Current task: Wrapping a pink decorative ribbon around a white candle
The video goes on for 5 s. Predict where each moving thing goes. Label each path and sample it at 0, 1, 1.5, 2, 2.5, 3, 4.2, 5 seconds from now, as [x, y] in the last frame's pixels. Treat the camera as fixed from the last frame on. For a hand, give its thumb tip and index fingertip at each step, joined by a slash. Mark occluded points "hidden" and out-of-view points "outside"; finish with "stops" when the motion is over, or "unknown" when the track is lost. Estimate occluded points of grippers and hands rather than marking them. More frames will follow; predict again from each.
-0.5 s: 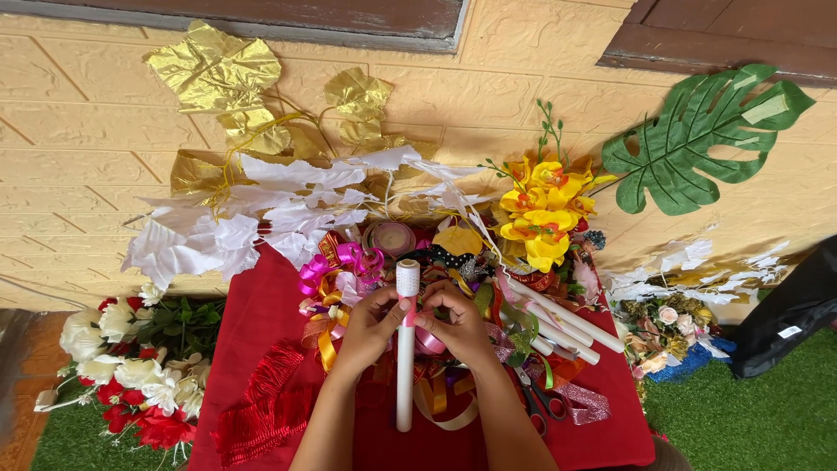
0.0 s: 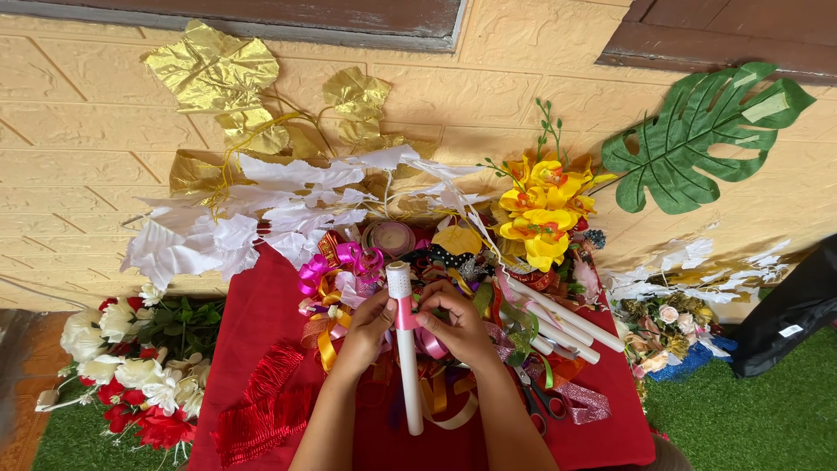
white candle: [407, 348] [402, 353] [409, 346] [405, 344] [404, 344] [405, 341] [397, 336] [352, 320]
left hand: [389, 295]/[414, 297] [394, 293]/[419, 292] [392, 294]/[411, 288] [411, 298]/[409, 281] [411, 299]/[410, 287] [411, 298]/[405, 277] [406, 303]/[397, 266] [342, 282]/[328, 254]
right hand: [416, 314]/[419, 320] [415, 313]/[419, 317] [417, 309]/[422, 313] [416, 308]/[421, 311] [416, 307]/[422, 310] [417, 306]/[422, 310] [424, 299]/[435, 310] [561, 283]/[546, 295]

